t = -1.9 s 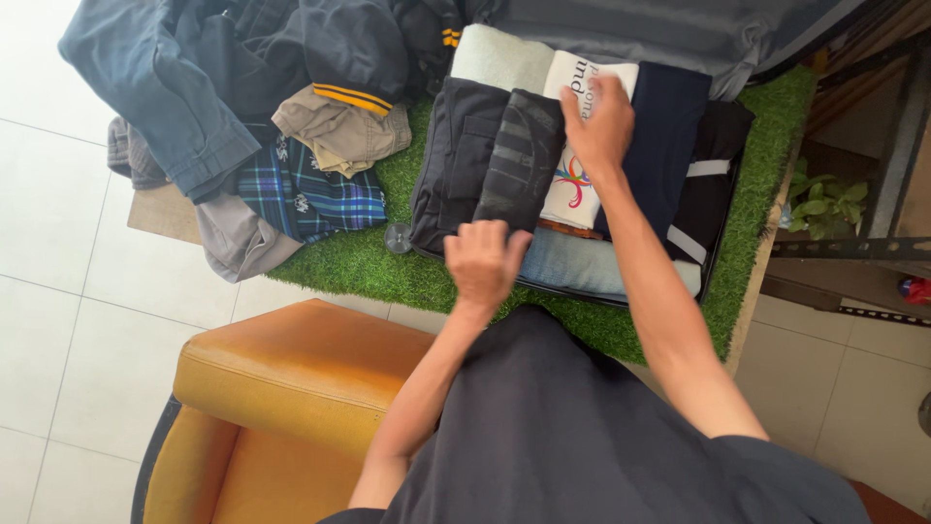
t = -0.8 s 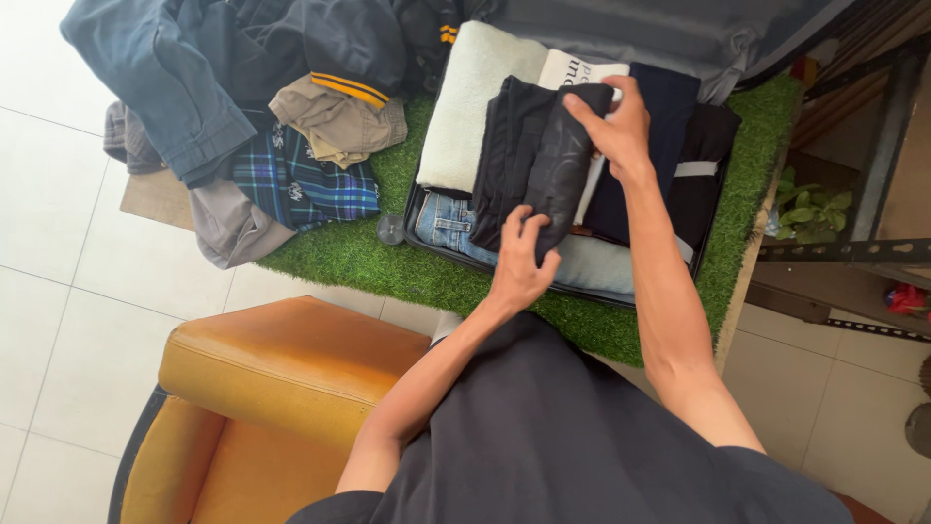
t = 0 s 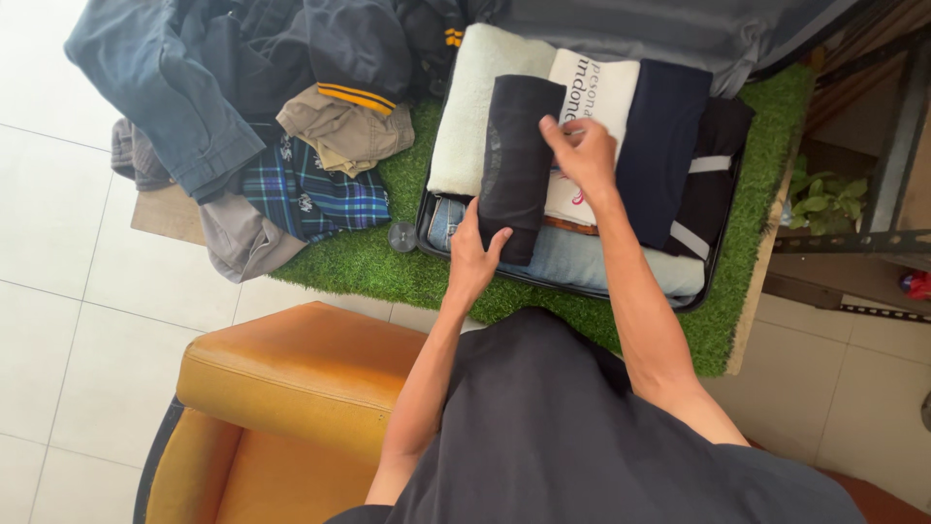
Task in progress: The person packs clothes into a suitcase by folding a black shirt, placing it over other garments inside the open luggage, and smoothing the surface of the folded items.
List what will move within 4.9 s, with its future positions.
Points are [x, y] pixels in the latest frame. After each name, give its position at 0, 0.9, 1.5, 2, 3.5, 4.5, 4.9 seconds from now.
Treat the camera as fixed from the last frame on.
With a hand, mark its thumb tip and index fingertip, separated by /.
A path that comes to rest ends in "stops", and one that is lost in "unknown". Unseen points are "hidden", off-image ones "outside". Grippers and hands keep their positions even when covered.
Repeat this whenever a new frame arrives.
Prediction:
black shirt: [519, 167] [512, 168] [570, 149] [571, 148] [558, 157] [712, 173] [705, 172]
left hand: [508, 231]/[479, 198] [543, 125]/[547, 57] [523, 112]/[505, 85] [527, 102]/[527, 98] [506, 153]/[517, 114] [750, 107]/[753, 86] [751, 105]/[757, 79]
right hand: [548, 121]/[569, 122] [507, 238]/[530, 244] [640, 149]/[662, 134] [658, 132]/[659, 135] [596, 174]/[613, 136] [711, 210]/[712, 207] [711, 209]/[713, 217]

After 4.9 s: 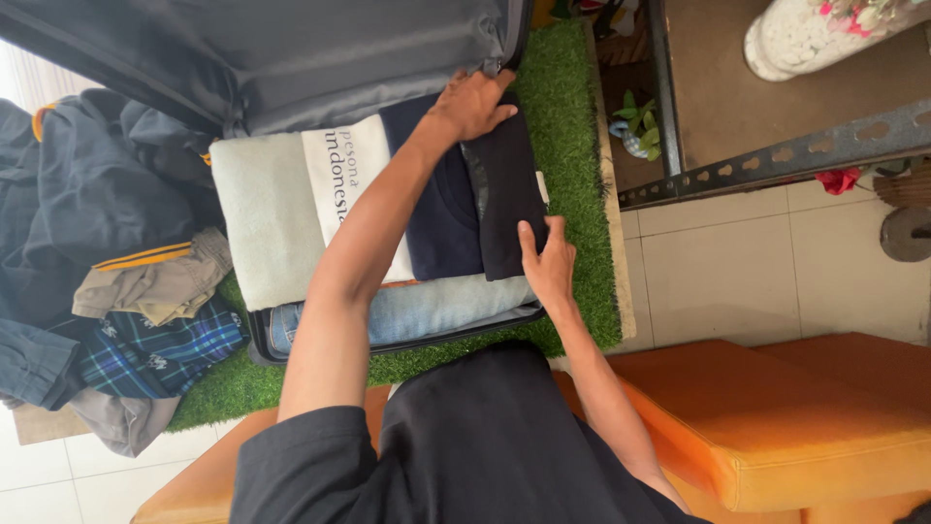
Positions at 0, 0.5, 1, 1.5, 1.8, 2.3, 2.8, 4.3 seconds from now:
black shirt: [506, 189] [508, 198] [497, 162] [501, 176] [502, 175] [501, 178] [501, 168] [500, 181]
left hand: [513, 111]/[510, 80] [540, 149]/[525, 113] [548, 251]/[514, 189] [495, 248]/[521, 204] [490, 245]/[520, 201] [515, 267]/[505, 203] [542, 262]/[538, 231] [488, 148]/[471, 104]
right hand: [524, 226]/[537, 225] [520, 222]/[528, 204] [546, 163]/[549, 147] [486, 106]/[509, 95] [463, 105]/[469, 86] [446, 94]/[443, 90] [485, 103]/[481, 90] [516, 205]/[520, 172]

